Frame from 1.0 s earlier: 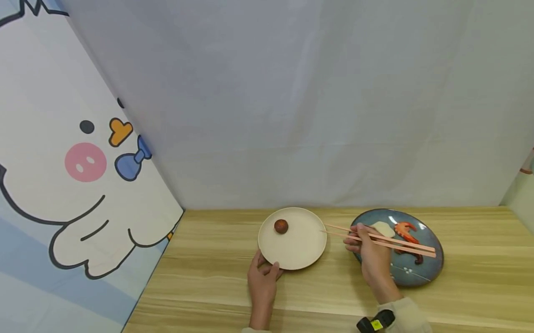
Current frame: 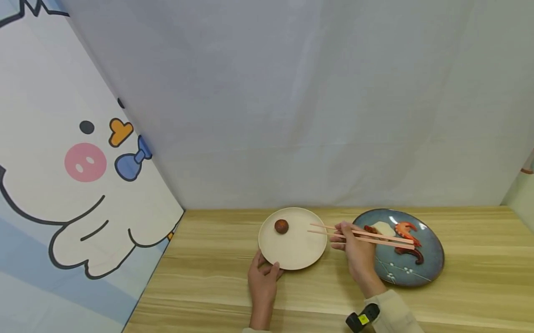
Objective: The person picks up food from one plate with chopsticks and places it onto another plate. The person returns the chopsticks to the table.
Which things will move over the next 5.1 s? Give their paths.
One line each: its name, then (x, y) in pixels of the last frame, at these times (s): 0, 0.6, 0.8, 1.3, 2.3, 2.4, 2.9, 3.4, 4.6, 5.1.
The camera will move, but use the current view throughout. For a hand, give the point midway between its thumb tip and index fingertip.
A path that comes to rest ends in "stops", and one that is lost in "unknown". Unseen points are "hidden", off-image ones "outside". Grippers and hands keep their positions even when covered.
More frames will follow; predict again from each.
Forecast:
pair of wooden chopsticks: (362, 236) (351, 236) (347, 235) (341, 235) (326, 232) (324, 232) (319, 230) (314, 230) (307, 230) (301, 229)
right hand: (331, 219) (322, 220) (319, 220) (312, 221) (300, 220) (298, 220) (294, 218) (290, 219) (284, 219) (280, 219)

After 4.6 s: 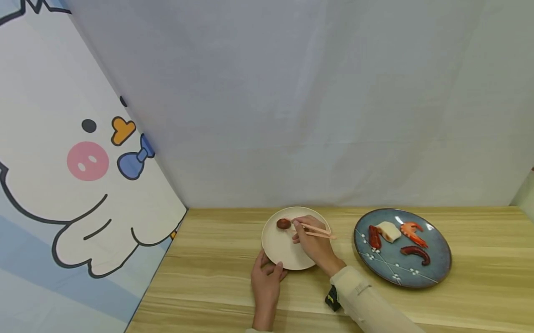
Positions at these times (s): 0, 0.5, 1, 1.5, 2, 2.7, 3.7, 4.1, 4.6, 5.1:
pair of wooden chopsticks: (310, 230) (305, 229) (300, 228) (297, 228) (295, 227) (305, 221) (318, 221) (324, 222) (330, 223) (338, 224)
right hand: (288, 219) (283, 219) (280, 220) (277, 223) (275, 222) (286, 215) (298, 213) (301, 213) (306, 213) (314, 213)

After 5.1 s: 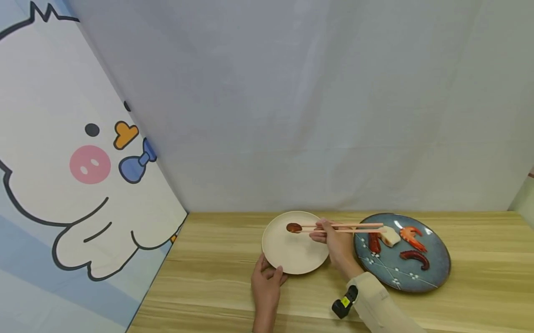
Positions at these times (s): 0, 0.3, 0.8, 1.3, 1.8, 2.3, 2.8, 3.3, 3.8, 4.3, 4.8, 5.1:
pair of wooden chopsticks: (337, 228) (343, 230) (352, 232) (363, 233) (371, 236) (382, 238) (392, 242) (403, 244) (413, 246) (423, 249) (439, 254) (444, 256)
brown shiitake mushroom: (294, 228) (297, 228) (304, 228) (313, 227) (319, 228) (327, 227) (335, 228) (343, 229) (351, 228) (360, 228) (371, 231) (375, 232)
right hand: (313, 216) (317, 217) (324, 218) (333, 218) (340, 220) (350, 220) (359, 220) (367, 222) (375, 223) (386, 224) (396, 229) (401, 229)

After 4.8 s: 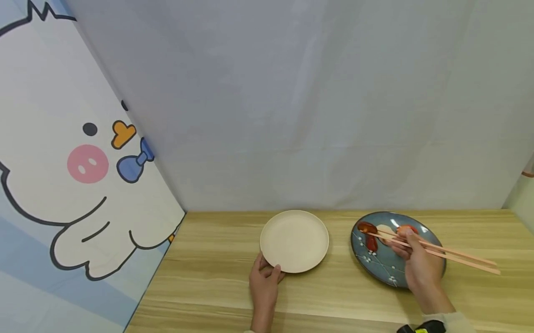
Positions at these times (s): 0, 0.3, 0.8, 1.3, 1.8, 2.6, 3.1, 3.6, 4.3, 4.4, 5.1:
pair of wooden chopsticks: (432, 249) (438, 251) (446, 258) (455, 262) (461, 267) (466, 275) stops
brown shiitake mushroom: (367, 228) (371, 229) (377, 233) (384, 235) (389, 240) (397, 250) (400, 252) (398, 256) (399, 261) (398, 265) (394, 262)
right hand: (391, 225) (396, 226) (403, 229) (410, 234) (417, 237) (422, 245) (425, 246) (422, 248) (417, 249) (417, 249) (424, 252)

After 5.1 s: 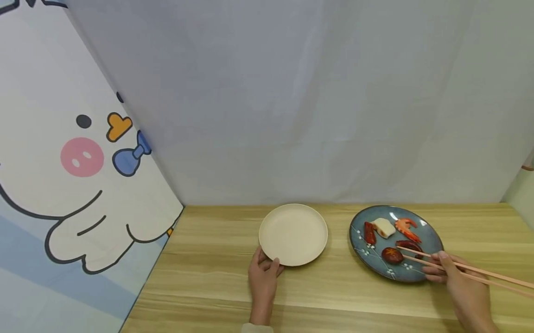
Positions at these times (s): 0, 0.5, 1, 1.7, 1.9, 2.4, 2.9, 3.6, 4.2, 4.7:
pair of wooden chopsticks: (466, 271) (469, 272) (468, 271) (455, 269) (449, 268) (434, 269) (413, 274) (390, 286) (377, 293) (368, 295)
right hand: (422, 245) (430, 246) (431, 246) (404, 242) (396, 241) (381, 243) (366, 250) (346, 262) (339, 267) (339, 277)

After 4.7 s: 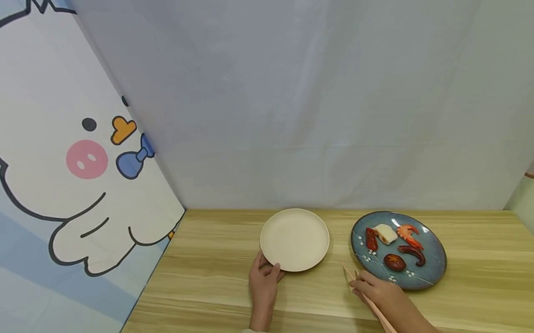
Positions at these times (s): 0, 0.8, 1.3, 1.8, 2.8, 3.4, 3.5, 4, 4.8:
pair of wooden chopsticks: (370, 302) (360, 301) (353, 301) stops
right hand: (341, 282) (339, 289) (337, 294) (331, 305) (331, 311) stops

